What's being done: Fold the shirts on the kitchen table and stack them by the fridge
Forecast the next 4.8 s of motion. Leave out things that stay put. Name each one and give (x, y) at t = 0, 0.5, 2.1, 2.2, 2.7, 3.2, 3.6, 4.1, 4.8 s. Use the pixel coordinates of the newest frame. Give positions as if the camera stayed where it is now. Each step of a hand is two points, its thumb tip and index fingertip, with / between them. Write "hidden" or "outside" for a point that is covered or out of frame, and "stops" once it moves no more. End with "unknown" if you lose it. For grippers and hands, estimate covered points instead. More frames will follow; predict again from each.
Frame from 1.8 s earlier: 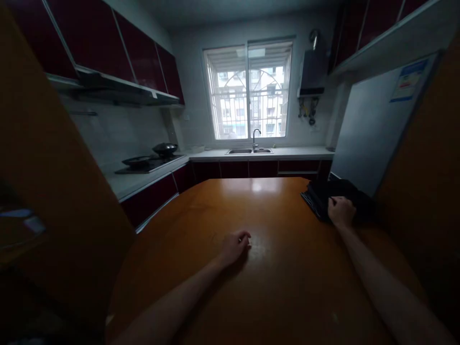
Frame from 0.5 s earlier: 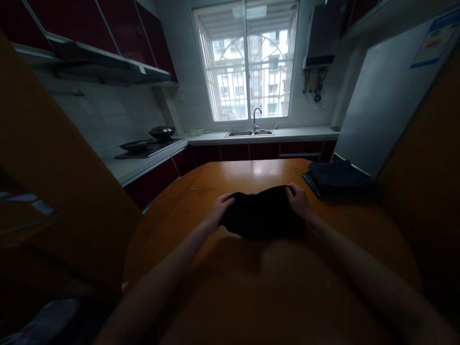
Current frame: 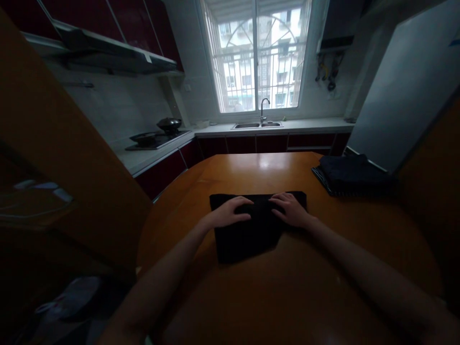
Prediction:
black garment with two white stripes: (255, 225) (254, 230) (252, 231) (250, 222) (212, 135) (203, 185) (198, 181) (200, 181) (203, 181)
left hand: (249, 216)/(253, 205) (220, 187)/(222, 189) (225, 149)/(227, 146) (222, 139)/(224, 137) (180, 122)/(183, 115) (175, 207)/(177, 203) (218, 190)/(218, 188) unknown
right hand: (275, 209)/(269, 203) (275, 249)/(278, 255) (301, 187)/(297, 193) (300, 187)/(297, 194) (294, 190)/(292, 197) (291, 192)/(289, 200) (289, 195)/(288, 202) stops

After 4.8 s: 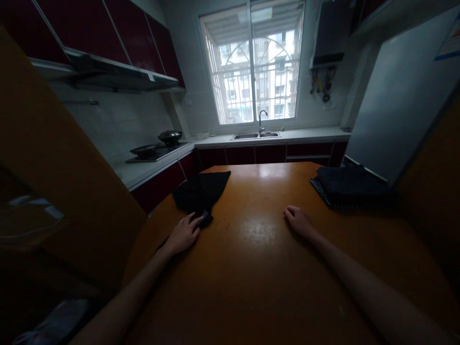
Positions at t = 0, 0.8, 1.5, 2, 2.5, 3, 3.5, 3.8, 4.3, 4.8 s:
black garment with two white stripes: (198, 196) (199, 243) (200, 214) (192, 196) (183, 208) stops
navy blue garment: (351, 183) (351, 183) (351, 183) (351, 183) (349, 180) (344, 190) (261, 234) (261, 235) (260, 229) (261, 219)
left hand: (199, 231)/(202, 219) (230, 197)/(225, 190) (220, 193)/(220, 188) (193, 215)/(194, 208) (253, 224)/(256, 224) (252, 212)/(255, 210) (268, 265)/(279, 238) (260, 245)/(270, 246) (258, 251)/(277, 248) (215, 200)/(212, 192)
right hand: (285, 212)/(285, 217) (283, 214)/(283, 218) (283, 215)/(283, 220) (284, 216)/(283, 220) (312, 191)/(311, 185) (312, 191)/(311, 191) (285, 218)/(280, 216) (284, 218)/(279, 215) (287, 216)/(282, 216) (300, 204)/(297, 198)

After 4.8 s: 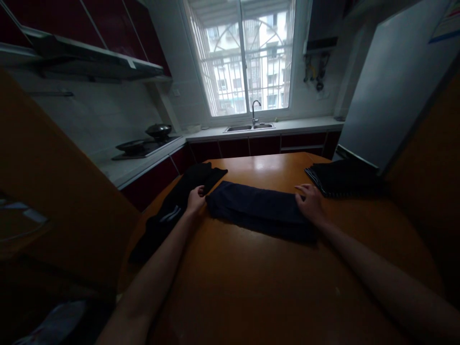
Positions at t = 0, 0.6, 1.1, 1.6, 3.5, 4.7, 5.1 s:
navy blue garment: (259, 210) (263, 223) (268, 228) (266, 228) hidden (184, 192) (184, 192)
left hand: (211, 193)/(207, 185) (233, 210)/(231, 215) (242, 194)/(248, 189) (253, 212)/(260, 205) unknown
right hand: (296, 193)/(294, 187) (274, 219)/(275, 222) (306, 188)/(309, 181) (275, 211)/(274, 210) (282, 203)/(279, 205) (322, 184)/(326, 176) (333, 180)/(331, 179)

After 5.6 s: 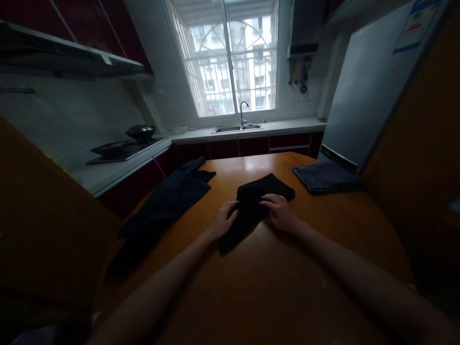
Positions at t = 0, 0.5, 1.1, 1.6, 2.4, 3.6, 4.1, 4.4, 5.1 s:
plain black garment: (255, 201) (261, 198) (265, 218) (270, 236) (285, 267) (186, 199) (179, 195) (174, 191) (168, 197)
gray-blue garment with white piping: (327, 175) (327, 175) (327, 175) (327, 175) (327, 175) (327, 175) (327, 175) (330, 173) (275, 226)
left hand: (236, 209)/(238, 202) (242, 235)/(251, 220) (214, 183)/(214, 181) (244, 221)/(249, 216) (244, 231)/(254, 225) (137, 224)/(137, 219) (215, 202)/(218, 197) (206, 201)/(209, 196) (254, 223)/(258, 206)
right hand: (270, 213)/(259, 205) (284, 199)/(279, 193) (278, 164)/(276, 166) (268, 219)/(262, 212) (268, 205)/(270, 215) (283, 194)/(283, 198) (284, 196)/(283, 201) (301, 186)/(298, 182) (264, 206)/(259, 206)

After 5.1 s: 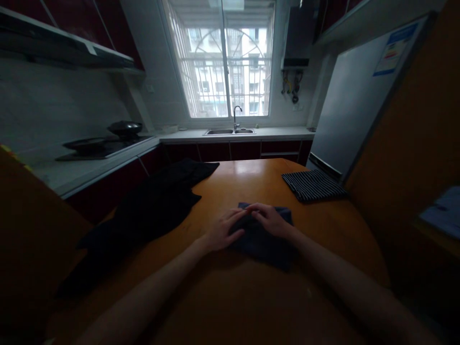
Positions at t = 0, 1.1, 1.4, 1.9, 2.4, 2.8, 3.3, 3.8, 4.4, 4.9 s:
gray-blue garment with white piping: (264, 236) (237, 238) (239, 241) (225, 220) (228, 227) (220, 218) (223, 226) (199, 178) (166, 174) (170, 183)
left hand: (243, 230)/(248, 212) (211, 200)/(214, 192) (217, 219)/(223, 219) (200, 192)/(192, 178) (223, 225)/(227, 218) (242, 230)/(246, 233) (243, 229)/(245, 224) (185, 122)/(189, 119) (138, 203)/(144, 203) (190, 216)/(193, 209)
right hand: (254, 213)/(249, 212) (252, 226)/(253, 223) (248, 242)/(251, 245) (265, 199)/(265, 196) (264, 210)/(260, 212) (253, 213)/(255, 223) (249, 229)/(247, 222) (254, 216)/(250, 223) (249, 224)/(245, 228) (251, 225)/(248, 228)

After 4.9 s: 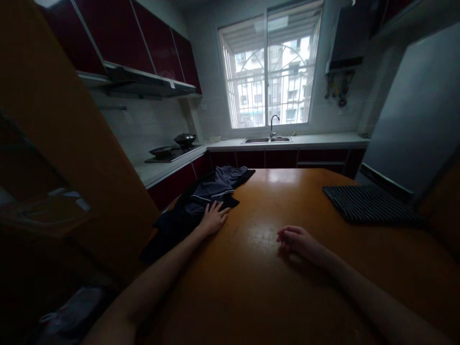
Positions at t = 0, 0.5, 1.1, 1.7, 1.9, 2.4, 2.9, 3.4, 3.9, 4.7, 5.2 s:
black and white pinstriped garment: (370, 204) (369, 199) (300, 234) (314, 240) (313, 241) (301, 235) (298, 234) (294, 235) (270, 193) (216, 190) (216, 188)
left hand: (227, 215)/(230, 209) (225, 209)/(226, 207) (246, 214)/(251, 208) (270, 251)/(280, 246) (259, 236)/(266, 240) (256, 201)/(261, 193) (263, 224)/(268, 226) (279, 274)/(283, 265) (238, 135)/(245, 136) (203, 219)/(199, 205) (202, 214)/(203, 205)
right hand: (284, 234)/(281, 236) (329, 208)/(332, 201) (272, 239)/(270, 239) (359, 208)/(354, 196) (331, 221)/(324, 210) (322, 200)/(319, 187) (325, 226)/(318, 226) (292, 273)/(285, 275) (291, 284)/(287, 292) (283, 285)/(281, 291) (282, 279)/(279, 285)

